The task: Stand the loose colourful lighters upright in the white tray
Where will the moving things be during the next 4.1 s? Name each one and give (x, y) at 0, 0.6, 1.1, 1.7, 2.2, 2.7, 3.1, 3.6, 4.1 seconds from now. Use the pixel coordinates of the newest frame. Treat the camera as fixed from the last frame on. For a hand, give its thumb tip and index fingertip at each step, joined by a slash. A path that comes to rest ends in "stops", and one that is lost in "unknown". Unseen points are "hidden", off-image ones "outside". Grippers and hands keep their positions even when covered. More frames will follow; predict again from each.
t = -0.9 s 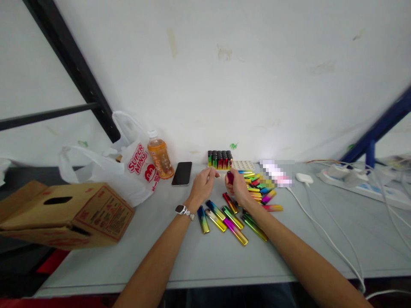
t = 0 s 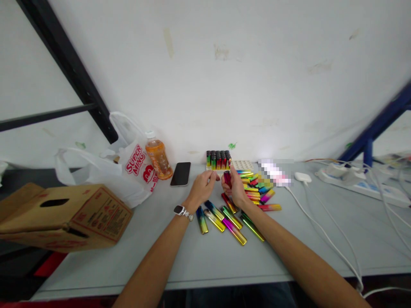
magenta and gold lighter: (227, 179) (227, 178) (221, 179) (207, 161) stops
red and gold lighter: (229, 203) (229, 203) (229, 203) (229, 203) (229, 203) (225, 200) (218, 180) (226, 178) (228, 179)
left hand: (216, 172)/(219, 181) (216, 176)/(216, 183) (209, 177)/(209, 181) (206, 179)/(206, 183) (208, 184)/(208, 186) (211, 185)/(210, 188) (208, 180)/(208, 184) (214, 180)/(213, 184) (216, 180)/(214, 185)
right hand: (231, 165)/(225, 182) (227, 169)/(226, 183) (215, 171)/(216, 173) (206, 160)/(205, 158) (207, 160)/(208, 157) (222, 199)/(228, 197) (214, 178)/(218, 178) (224, 166)/(222, 179) (228, 166)/(228, 184)

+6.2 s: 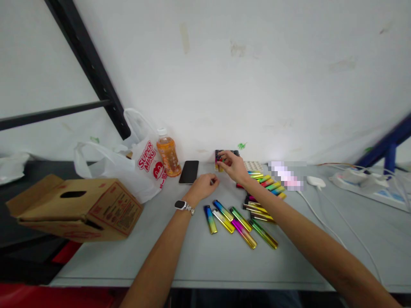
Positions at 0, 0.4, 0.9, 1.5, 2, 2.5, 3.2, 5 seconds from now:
red and gold lighter: (222, 161) (221, 161) (222, 160) (209, 160) stops
white lighter tray: (245, 166) (245, 166) (245, 166) (243, 166) (243, 166) (229, 165) (223, 166) (223, 166)
green and gold lighter: hidden hidden hidden hidden hidden hidden (251, 172) (228, 171)
left hand: (219, 181)/(218, 185) (218, 181)/(218, 185) (220, 181)/(219, 185) (227, 182)/(227, 186) (259, 179)/(256, 171) (251, 177)/(245, 169) (233, 178)/(237, 177) (237, 168)/(234, 174)
right hand: (219, 163)/(217, 158) (216, 161)/(214, 160) (218, 160)/(218, 160) (255, 162)/(253, 158) (255, 164)/(256, 165) (245, 165)/(246, 167) (249, 176)/(246, 173) (248, 173)/(245, 175)

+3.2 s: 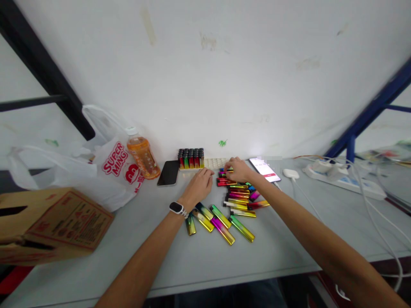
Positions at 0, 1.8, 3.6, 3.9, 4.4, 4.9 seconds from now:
green and gold lighter: (230, 169) (203, 171) (212, 178) (220, 162) (210, 157) (204, 155)
red and gold lighter: (226, 184) (226, 184) (226, 184) (226, 184) (220, 186) (217, 187)
left hand: (211, 177)/(215, 176) (211, 167)/(210, 173) (207, 168)/(211, 168) (219, 185)/(220, 185) (222, 191)/(223, 186) (219, 190)/(222, 186)
right hand: (228, 174)/(225, 171) (224, 171)/(222, 174) (217, 172)/(218, 171) (225, 157)/(226, 154) (208, 150)/(212, 151) (202, 147)/(207, 150)

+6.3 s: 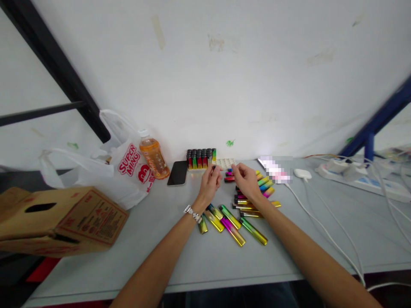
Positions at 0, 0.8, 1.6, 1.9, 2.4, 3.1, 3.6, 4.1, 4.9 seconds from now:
red and gold lighter: (214, 172) (212, 176) (221, 171) (225, 155) (214, 157) stops
red and gold lighter: (230, 180) (230, 180) (230, 180) (230, 180) (217, 182) (209, 172) (214, 175) stops
left hand: (219, 165)/(221, 172) (208, 162)/(214, 182) (213, 166)/(222, 174) (224, 185)/(233, 179) (216, 186)/(223, 182) (218, 169)/(215, 171) (218, 164)/(220, 167) (214, 163)/(223, 176) (211, 163)/(216, 181)
right hand: (232, 166)/(236, 177) (226, 170)/(229, 182) (225, 166)/(227, 164) (225, 151)/(227, 150) (216, 154)/(213, 153) (216, 156)/(212, 150) (225, 160)/(223, 156) (228, 166)/(225, 166) (227, 168)/(224, 173)

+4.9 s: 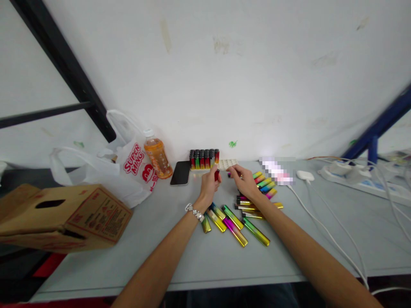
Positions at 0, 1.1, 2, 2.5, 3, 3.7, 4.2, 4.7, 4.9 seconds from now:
red and gold lighter: (217, 175) (222, 159) (218, 157) stops
green and gold lighter: (233, 217) (233, 217) (227, 187) (220, 177) (219, 175) (219, 176) (222, 180) (226, 163) (221, 160)
left hand: (214, 163)/(220, 181) (229, 213)/(226, 202) (224, 185)/(222, 180) (222, 166)/(223, 169) (218, 164)/(223, 179) (218, 165)/(223, 180) (213, 165)/(226, 174) (213, 161)/(220, 164) (213, 162)/(217, 166)
right hand: (230, 168)/(227, 174) (222, 157)/(223, 156) (220, 158)/(216, 153) (233, 165)/(230, 161) (229, 173)/(227, 177) (228, 173)/(227, 180) (223, 175)/(223, 173) (227, 161)/(228, 159) (221, 158)/(221, 156)

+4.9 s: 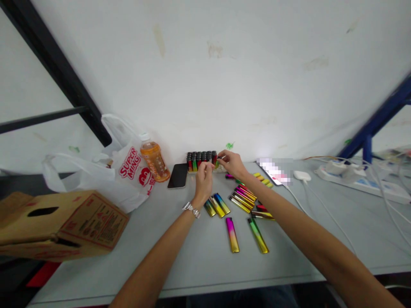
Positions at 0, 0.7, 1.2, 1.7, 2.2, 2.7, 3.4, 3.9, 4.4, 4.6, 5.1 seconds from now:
blue and gold lighter: (222, 204) (223, 202) (224, 193) (218, 182) (214, 180) (213, 180) (213, 189) (215, 164) stops
silver and gold lighter: (216, 206) (216, 206) (216, 206) (216, 206) (216, 206) (216, 206) (216, 206) (215, 208) (217, 198) (215, 190) (209, 177)
left hand: (210, 165)/(214, 170) (227, 199)/(216, 195) (228, 190)/(219, 184) (219, 171)/(217, 172) (223, 176)/(216, 166) (221, 177)/(216, 167) (204, 168)/(217, 171) (214, 211)/(213, 201) (216, 201)/(214, 197) (216, 193)/(212, 191) (217, 173)/(211, 174)
right hand: (218, 161)/(218, 159) (220, 165)/(218, 156) (231, 171)/(229, 172) (229, 173)/(228, 176) (228, 173)/(227, 179) (226, 175)/(224, 180) (217, 183)/(218, 179) (215, 162)/(214, 160) (214, 163)/(212, 159) (219, 165)/(217, 158) (230, 170)/(228, 170)

